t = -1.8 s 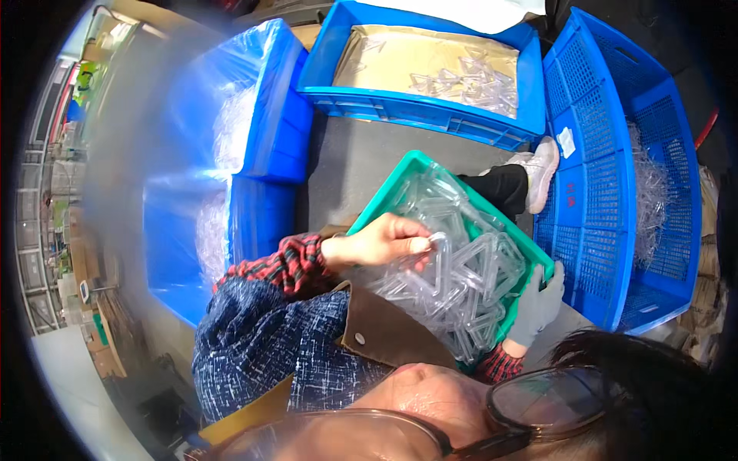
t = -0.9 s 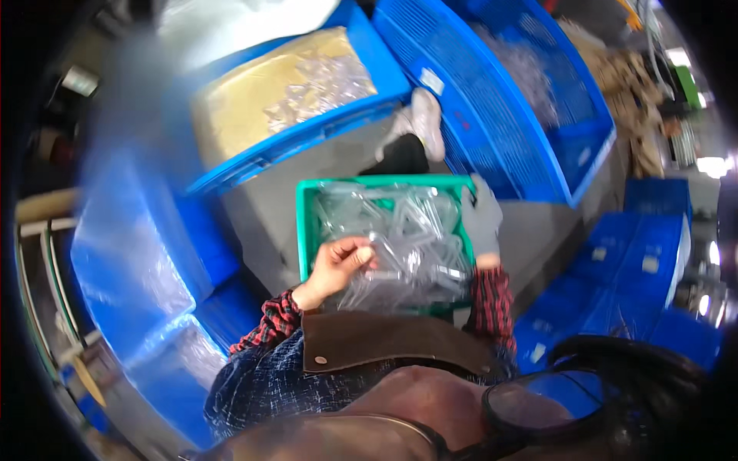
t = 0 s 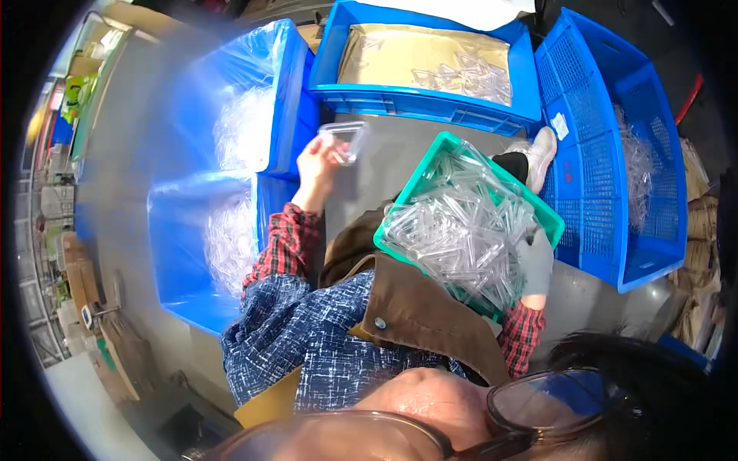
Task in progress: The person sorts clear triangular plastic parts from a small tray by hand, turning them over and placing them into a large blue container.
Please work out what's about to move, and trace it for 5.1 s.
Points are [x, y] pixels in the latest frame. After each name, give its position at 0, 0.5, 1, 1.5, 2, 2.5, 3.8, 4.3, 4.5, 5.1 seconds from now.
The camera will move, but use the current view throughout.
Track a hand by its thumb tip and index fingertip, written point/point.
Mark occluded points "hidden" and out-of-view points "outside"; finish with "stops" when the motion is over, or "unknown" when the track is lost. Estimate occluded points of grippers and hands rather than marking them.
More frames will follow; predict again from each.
clear triangular plastic part: hidden [534, 211] [490, 218] [486, 222] [487, 221] [482, 220] hidden hidden hidden hidden
clear triangular plastic part: hidden hidden hidden hidden hidden hidden [522, 210] [495, 212] [492, 221] [486, 204]
small black trimming blade: hidden [550, 247] [537, 250] [522, 253] hidden hidden [545, 214] [532, 220] [526, 230] [513, 243]
left hand: [331, 139]/[333, 135] [215, 143]/[205, 130] [463, 175]/[476, 191] [490, 204]/[488, 207] [481, 198]/[477, 210] [477, 214]/[479, 211] [236, 173]/[238, 171] [359, 146]/[351, 128] [480, 193]/[483, 179] [467, 202]/[469, 195]
right hand: [521, 232]/[529, 226] [540, 237]/[542, 229] [507, 247]/[512, 223] [510, 240]/[519, 225] [504, 250]/[509, 238] [493, 247]/[503, 235] [534, 205]/[541, 206] [522, 217]/[518, 211] [513, 224]/[508, 224] [501, 235]/[501, 241]

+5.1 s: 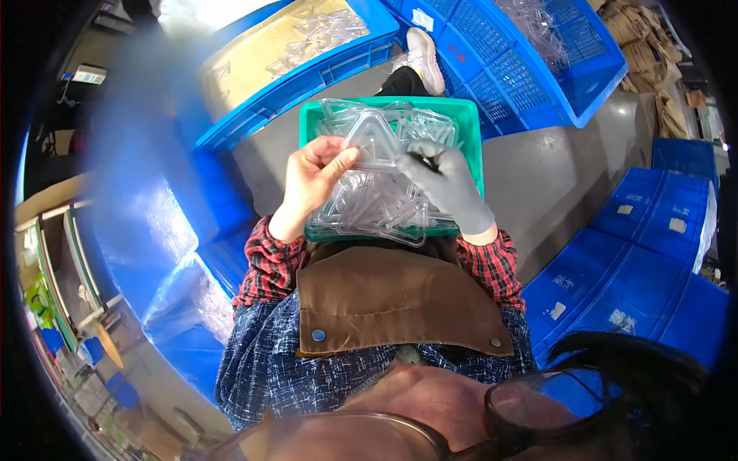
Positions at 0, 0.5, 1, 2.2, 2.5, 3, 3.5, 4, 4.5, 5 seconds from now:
clear triangular plastic part: [371, 143] [367, 162] [378, 179] [202, 210] hidden hidden hidden hidden hidden hidden
clear triangular plastic part: hidden hidden hidden hidden hidden [413, 115] [396, 142] [375, 161] stops
small black trimming blade: [424, 160] hidden hidden hidden [448, 136] [473, 153] [447, 155] [442, 164] [437, 174] [434, 177]
left hand: [352, 153]/[352, 146] [335, 140]/[357, 150] [376, 184]/[381, 184] [187, 219]/[193, 211] [178, 221]/[178, 225] [183, 171]/[170, 170] [406, 174]/[410, 130] [351, 134]/[363, 151] stops
right hand: [405, 161]/[411, 166] [411, 164]/[402, 153] [402, 167]/[394, 151] [420, 139]/[430, 121] [439, 139]/[444, 127] [444, 151]/[444, 141] [424, 161]/[420, 155] [408, 176]/[406, 162] [408, 177]/[412, 154] [409, 176]/[413, 159]

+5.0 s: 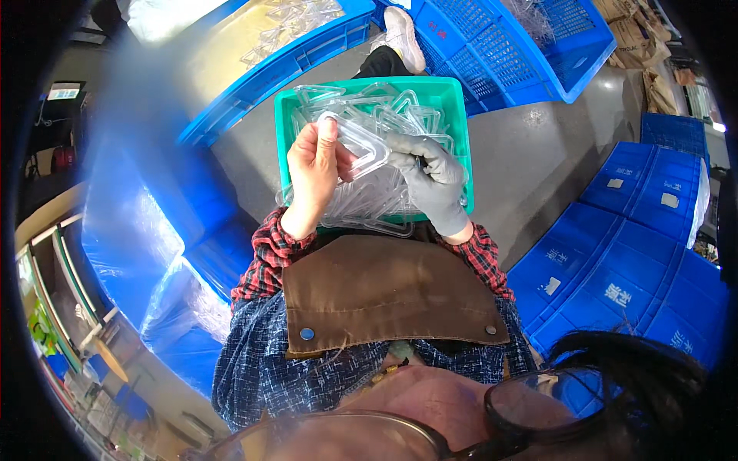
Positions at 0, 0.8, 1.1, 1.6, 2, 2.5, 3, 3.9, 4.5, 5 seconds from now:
clear triangular plastic part: [357, 148] [353, 132] [354, 152] [378, 192] [368, 167] [400, 188] [339, 140] [182, 216] [180, 210] hidden
clear triangular plastic part: hidden hidden hidden hidden hidden hidden hidden [357, 111] [363, 117] [329, 120]
small black trimming blade: [420, 160] [406, 163] hidden hidden hidden hidden [380, 112] hidden hidden hidden
left hand: [328, 121]/[339, 138] [328, 131]/[340, 131] [325, 136]/[344, 136] [370, 176]/[369, 173] [348, 149]/[354, 153] [398, 188]/[393, 183] [313, 159]/[315, 142] [175, 230]/[179, 227] [174, 231]/[177, 228] [144, 254]/[144, 250]
right hand: [393, 161]/[396, 142] [376, 160]/[382, 152] [403, 147]/[391, 135] [401, 139]/[392, 124] [414, 142]/[400, 131] [405, 125]/[398, 112] [357, 121]/[354, 121] [382, 103]/[381, 98] [394, 115]/[389, 114] [367, 123]/[362, 124]

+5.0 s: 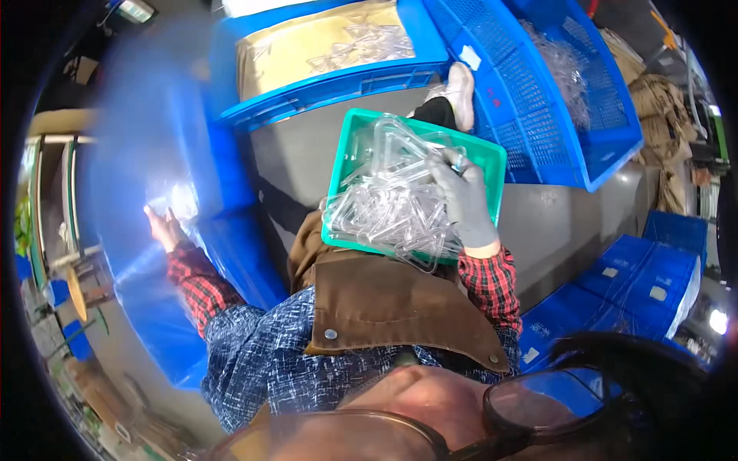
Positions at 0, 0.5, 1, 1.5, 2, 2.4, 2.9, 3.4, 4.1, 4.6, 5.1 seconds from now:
clear triangular plastic part: [404, 150] [421, 180] [413, 191] [410, 217] [412, 185] [268, 163] hidden hidden hidden hidden hidden
clear triangular plastic part: hidden hidden hidden hidden hidden hidden [378, 162] [400, 187] [421, 262] [390, 192] hidden
small black trimming blade: hidden hidden hidden hidden [458, 196] [448, 186] [433, 173] hidden hidden [432, 191] [456, 174]
left hand: [158, 203]/[159, 199] [395, 157]/[405, 193] [398, 159]/[408, 177] [412, 196]/[412, 206] [391, 169]/[404, 168] [240, 164]/[251, 160] [265, 140]/[290, 139] [382, 159]/[386, 177] [409, 216]/[404, 221] [366, 171]/[376, 178] [163, 187]/[167, 186]
right hand: [436, 164]/[430, 164] [426, 177]/[422, 156] [436, 200]/[441, 188] [470, 186]/[476, 176] [439, 189]/[433, 185] [402, 126]/[407, 117] [410, 169]/[416, 162] [430, 200]/[428, 181] [436, 181]/[427, 175] [416, 188]/[417, 191] [434, 149]/[436, 144]

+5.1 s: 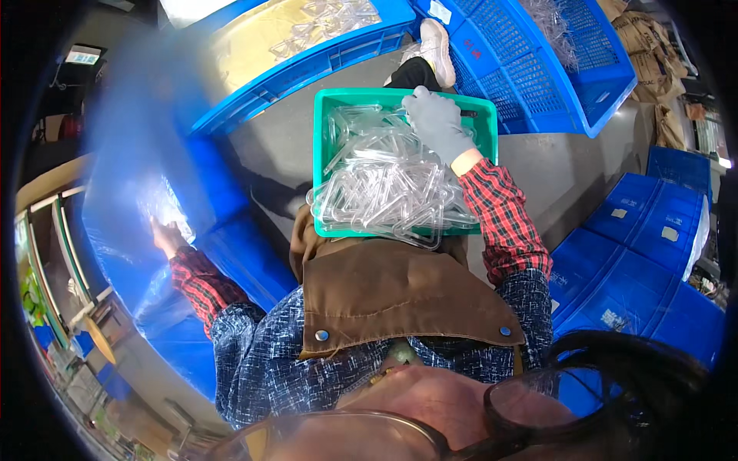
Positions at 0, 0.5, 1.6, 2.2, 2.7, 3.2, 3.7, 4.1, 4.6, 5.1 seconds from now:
clear triangular plastic part: hidden [418, 101] [394, 142] [387, 158] [389, 168] [261, 156] hidden hidden hidden hidden
clear triangular plastic part: hidden hidden hidden hidden hidden hidden hidden [392, 138] [378, 164] [389, 180]
small black trimming blade: [438, 139] [458, 119] hidden hidden hidden hidden hidden [453, 134] hidden hidden
left hand: [152, 220]/[156, 217] [317, 124]/[307, 105] [368, 136]/[372, 132] [363, 141]/[373, 153] [378, 153]/[383, 156] [239, 167]/[247, 155] [171, 223]/[167, 223] [251, 143]/[242, 125] [337, 144]/[354, 136] [357, 153]/[374, 153]
right hand: [412, 114]/[412, 108] [437, 121]/[441, 114] [402, 181]/[403, 174] [408, 183]/[409, 169] [445, 153]/[437, 137] [414, 121]/[423, 101] [426, 114]/[428, 104] [432, 136]/[427, 135] [403, 175]/[404, 175] [419, 167]/[412, 148]

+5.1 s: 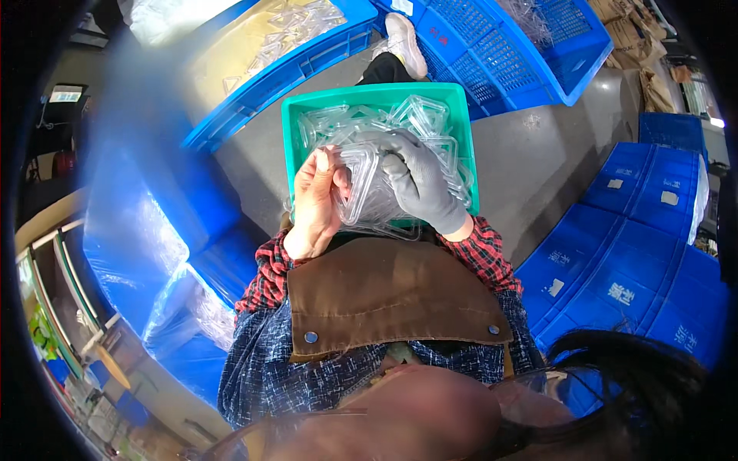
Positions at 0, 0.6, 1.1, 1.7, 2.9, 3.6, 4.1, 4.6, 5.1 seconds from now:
clear triangular plastic part: [354, 176] [364, 194] [348, 163] [232, 179] hidden hidden hidden hidden hidden
clear triangular plastic part: hidden hidden hidden hidden [347, 169] [351, 167] [352, 169] [332, 177] hidden
small black trimming blade: hidden hidden [404, 141] [356, 121] hidden hidden hidden [383, 160] [338, 126]
left hand: [321, 154]/[339, 152] [339, 168]/[352, 168] [320, 165]/[330, 162] [212, 200]/[217, 197] [321, 140]/[328, 140] [329, 143]/[333, 138] [334, 144]/[339, 137] [306, 186]/[314, 180] [213, 318]/[217, 325]
right hand: [380, 159]/[371, 141] [412, 129]/[397, 118] [384, 143]/[377, 133] [351, 127]/[350, 114] [381, 173]/[380, 149] [379, 167]/[378, 150] [401, 149]/[396, 137] [366, 159]/[363, 157] [336, 129]/[336, 121]

